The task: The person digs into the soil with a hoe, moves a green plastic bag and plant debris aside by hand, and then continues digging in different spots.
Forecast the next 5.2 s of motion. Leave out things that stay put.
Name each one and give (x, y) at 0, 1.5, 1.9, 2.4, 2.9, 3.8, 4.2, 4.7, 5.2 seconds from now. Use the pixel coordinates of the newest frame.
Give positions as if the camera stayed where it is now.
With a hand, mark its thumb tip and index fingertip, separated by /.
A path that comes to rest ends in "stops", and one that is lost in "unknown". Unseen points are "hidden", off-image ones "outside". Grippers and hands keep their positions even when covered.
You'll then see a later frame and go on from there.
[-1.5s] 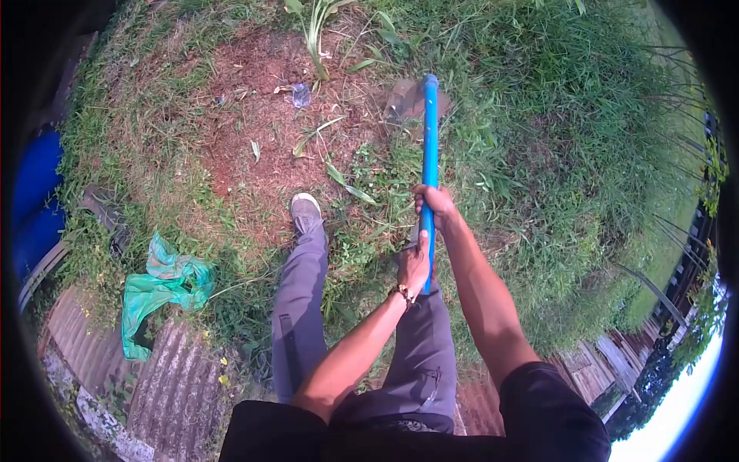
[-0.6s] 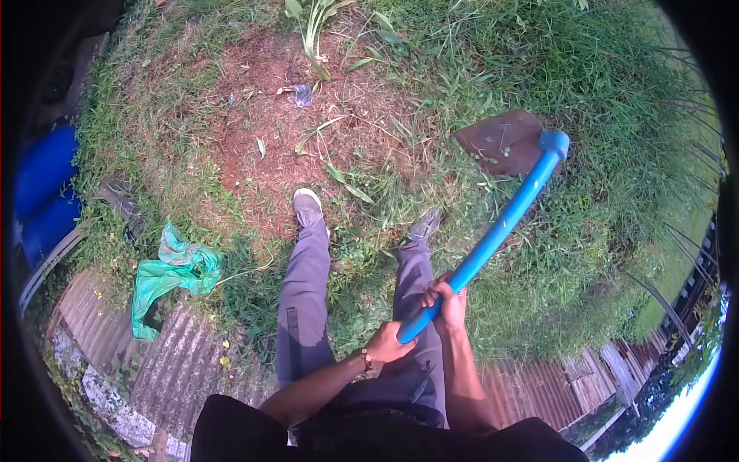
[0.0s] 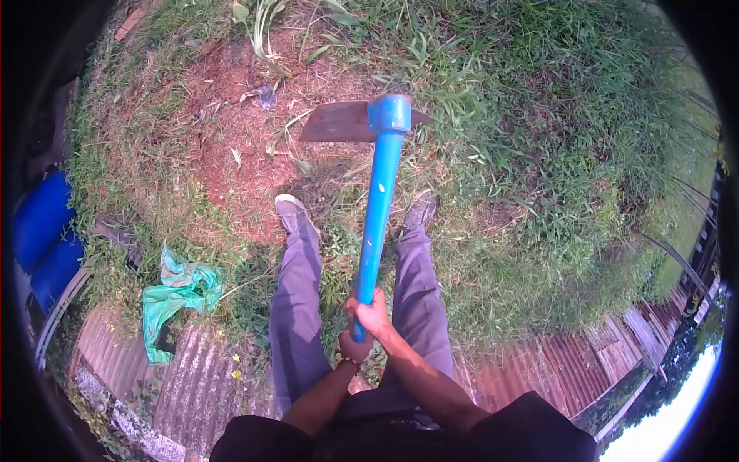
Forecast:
hoe with blue handle: (382, 187) (388, 223) (379, 251) (359, 351) (426, 245) (339, 271) (369, 278) (380, 292) (374, 319)
left hand: (372, 327)/(365, 322) (391, 327)/(382, 327) (393, 329)/(386, 333) (395, 420)/(389, 418) (392, 309)/(389, 302) (376, 350)/(373, 349) (362, 335)/(356, 333) (377, 364)/(371, 362) (382, 395)/(376, 393)
right hand: (348, 301)/(351, 302) (373, 265)/(377, 268) (376, 240)/(376, 241) (360, 370)/(364, 367) (401, 249)/(412, 243) (339, 303)/(347, 295) (348, 302)/(355, 302) (360, 327)/(367, 325) (366, 351)/(369, 350)

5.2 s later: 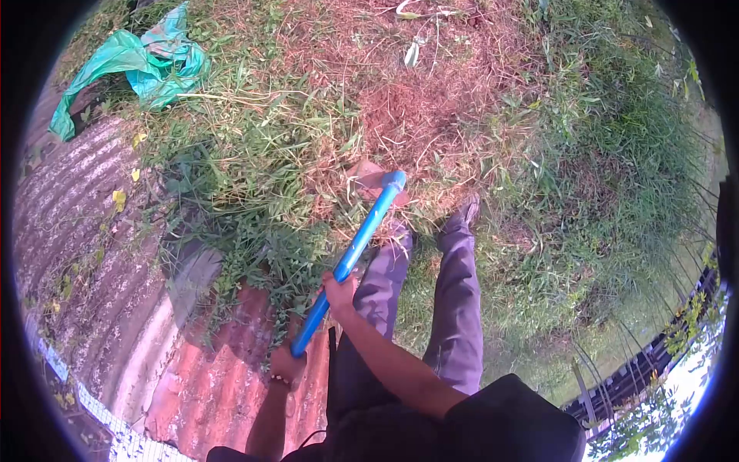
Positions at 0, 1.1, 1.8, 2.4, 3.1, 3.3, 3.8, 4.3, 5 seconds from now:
hoe with blue handle: (363, 237) (513, 195) (537, 210) (479, 244) (487, 251) (543, 220) (451, 250) (442, 269) (469, 274)
left hand: (303, 352)/(294, 345) (445, 325)/(434, 323) (456, 308)/(447, 303) (414, 357)/(407, 355) (406, 344)/(400, 339) (430, 268)/(423, 258) (412, 362)/(404, 361) (393, 354)/(385, 349) (422, 386)/(416, 383)
right hand: (325, 272)/(330, 274) (479, 251)/(486, 252) (505, 236)/(511, 241) (448, 288)/(452, 291) (452, 283)/(456, 289) (511, 219)/(510, 229) (428, 299)/(432, 305) (421, 289)/(420, 289) (446, 344)/(453, 339)

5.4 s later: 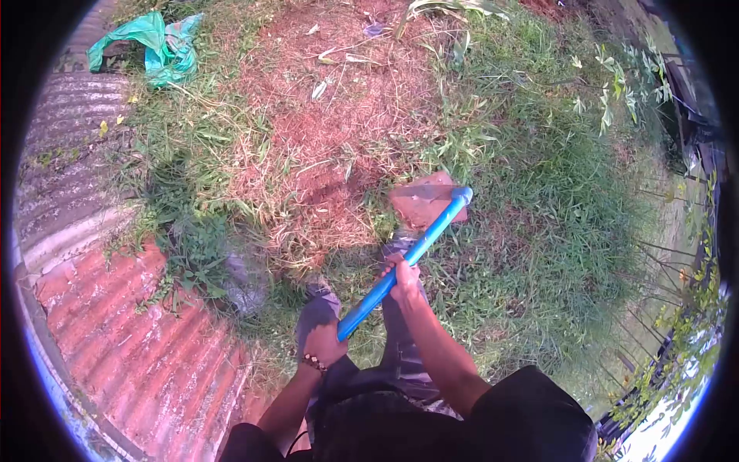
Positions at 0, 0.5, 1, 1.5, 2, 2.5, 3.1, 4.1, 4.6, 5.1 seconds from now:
hoe with blue handle: (426, 241) (483, 48) (405, 146) (388, 186) (395, 203) (404, 201) (443, 178) (422, 280) (352, 244) (365, 224)
left hand: (342, 339)/(337, 330) (447, 167)/(439, 158) (410, 271)/(402, 266) (402, 289)/(396, 290) (422, 280)/(416, 283) (431, 280)/(426, 284) (426, 256)/(418, 257) (463, 355)/(461, 356) (404, 310)/(403, 313) (393, 310)/(386, 314)
right hand: (391, 256)/(395, 258) (452, 74)/(460, 79) (388, 192)/(394, 193) (385, 215)/(389, 217) (388, 210)/(392, 211) (396, 216)/(402, 215) (416, 208)/(421, 210) (424, 316)/(426, 317) (358, 273)/(361, 273) (348, 293)/(350, 294)

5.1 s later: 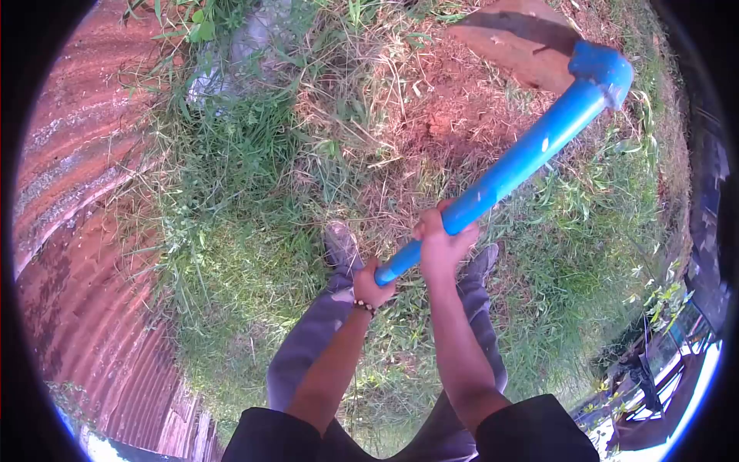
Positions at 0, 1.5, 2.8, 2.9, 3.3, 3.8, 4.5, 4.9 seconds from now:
hoe with blue handle: (525, 158) (634, 267) (510, 310) (544, 310) (554, 232) (602, 307) (531, 310) (462, 210)
left hand: (392, 274)/(379, 271) (524, 295)/(520, 291) (462, 398)/(455, 395) (476, 382)/(470, 378) (494, 306)/(491, 305) (508, 330)/(506, 327) (448, 378)/(440, 374) (422, 326)/(418, 328)
right hand: (427, 209)/(433, 214) (600, 279)/(604, 279) (502, 345)/(503, 342) (534, 341)/(536, 342) (544, 259)/(544, 261) (575, 320)/(579, 318) (501, 348)/(509, 345) (442, 250)/(442, 255)

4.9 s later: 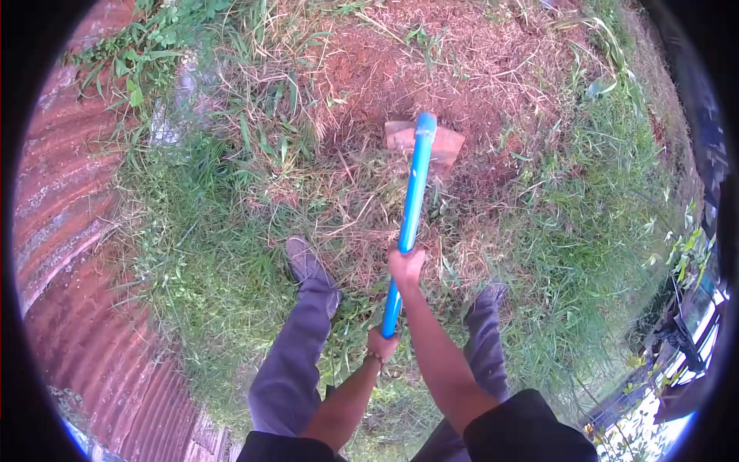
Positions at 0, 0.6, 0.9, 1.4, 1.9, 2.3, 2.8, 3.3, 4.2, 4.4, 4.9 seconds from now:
hoe with blue handle: (413, 201) (530, 127) (439, 288) (511, 148) (392, 294) (489, 349) (639, 315) (701, 203) (704, 156) (606, 169) (692, 179)
left hand: (395, 335)/(392, 337) (404, 251)/(393, 247) (381, 386)/(375, 383) (402, 268)/(395, 264) (402, 406)/(394, 405) (400, 404)/(395, 398) (567, 397)/(557, 398) (642, 295)/(637, 294) (646, 208)/(642, 203) (574, 268)/(568, 268) (626, 227)/(621, 222)
right hand: (397, 248)/(398, 255) (449, 162)/(455, 164) (399, 325)/(403, 325) (420, 207)/(424, 203) (380, 347)/(383, 350) (462, 390)/(469, 382) (621, 337)/(616, 336) (683, 244)/(680, 257) (686, 170)/(686, 184) (586, 217)/(587, 222) (666, 190)/(667, 198)

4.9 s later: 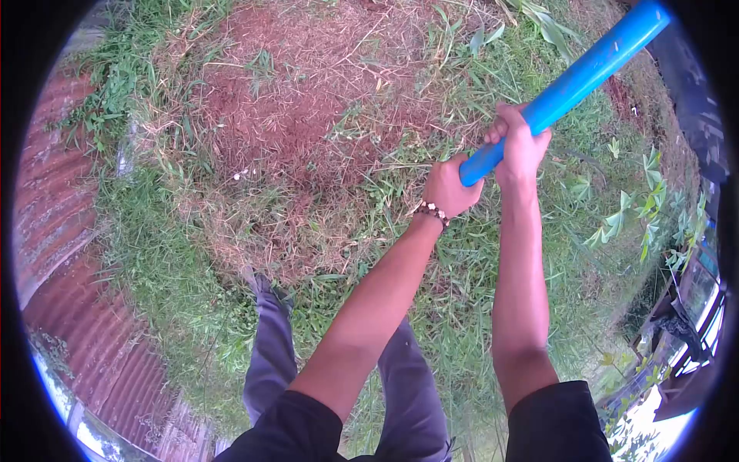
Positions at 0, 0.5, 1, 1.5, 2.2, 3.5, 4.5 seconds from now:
hoe with blue handle: (580, 79) (453, 193) (391, 211) (393, 278) (496, 320) (564, 276) (513, 248)
left hand: (474, 184)/(464, 178) (396, 306)/(388, 303) (367, 319)/(362, 324) (341, 385)/(333, 382) (365, 366)/(361, 357) (498, 278)/(493, 272) (444, 263)/(436, 260)
right hand: (498, 105)/(506, 117) (394, 260)/(398, 264) (360, 271)/(363, 278) (333, 361)/(340, 356) (394, 372)/(405, 371) (541, 262)/(540, 261) (482, 245)/(480, 248)

